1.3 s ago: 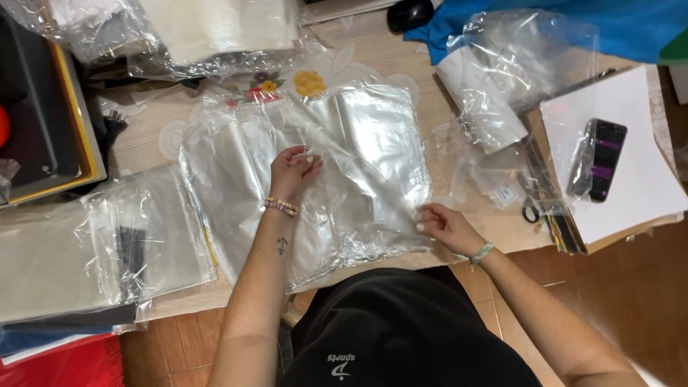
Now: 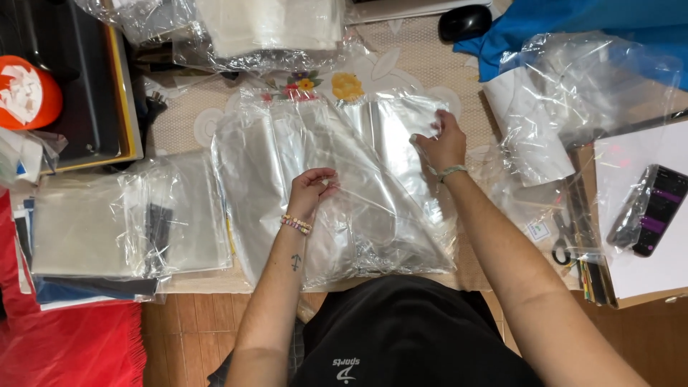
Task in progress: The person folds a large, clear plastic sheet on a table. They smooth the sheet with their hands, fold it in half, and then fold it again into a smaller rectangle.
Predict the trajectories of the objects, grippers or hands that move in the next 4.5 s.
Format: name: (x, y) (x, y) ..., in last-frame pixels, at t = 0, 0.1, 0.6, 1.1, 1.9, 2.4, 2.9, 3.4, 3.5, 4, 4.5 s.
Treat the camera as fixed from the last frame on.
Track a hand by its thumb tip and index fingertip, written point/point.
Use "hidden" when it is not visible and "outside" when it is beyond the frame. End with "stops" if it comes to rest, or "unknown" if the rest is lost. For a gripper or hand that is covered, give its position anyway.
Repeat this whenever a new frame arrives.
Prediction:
left hand: (325, 187)/(331, 172) (325, 188)/(332, 172) (349, 163)/(352, 166) (352, 176)/(350, 175) (365, 165)/(356, 172) (362, 161)/(360, 164) (347, 155)/(347, 142) (349, 150)/(341, 153) (348, 163)/(339, 155) (341, 170)/(331, 162) (354, 131)/(356, 160)
right hand: (416, 138)/(437, 113) (418, 140)/(435, 113) (373, 185)/(364, 174) (369, 190)/(374, 168) (380, 179)/(380, 158) (405, 156)/(403, 151) (386, 168)/(392, 164) (378, 178)/(388, 172) (381, 176)/(390, 171) (403, 159)/(405, 156) (385, 177)/(389, 172)

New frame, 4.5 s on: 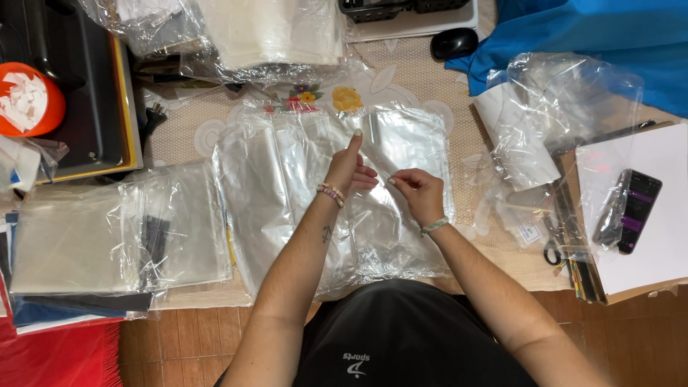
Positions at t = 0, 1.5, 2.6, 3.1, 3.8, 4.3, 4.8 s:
left hand: (361, 134)/(363, 163) (362, 168)/(363, 170) (355, 181)/(352, 177) (351, 188)/(348, 180) (353, 182)/(353, 184) (351, 190)/(348, 187) (343, 191)/(339, 178)
right hand: (389, 180)/(393, 175) (396, 177)/(398, 173) (404, 161)/(418, 132) (414, 159)/(433, 131) (374, 198)/(371, 189) (407, 165)/(417, 135) (415, 163)/(420, 145)

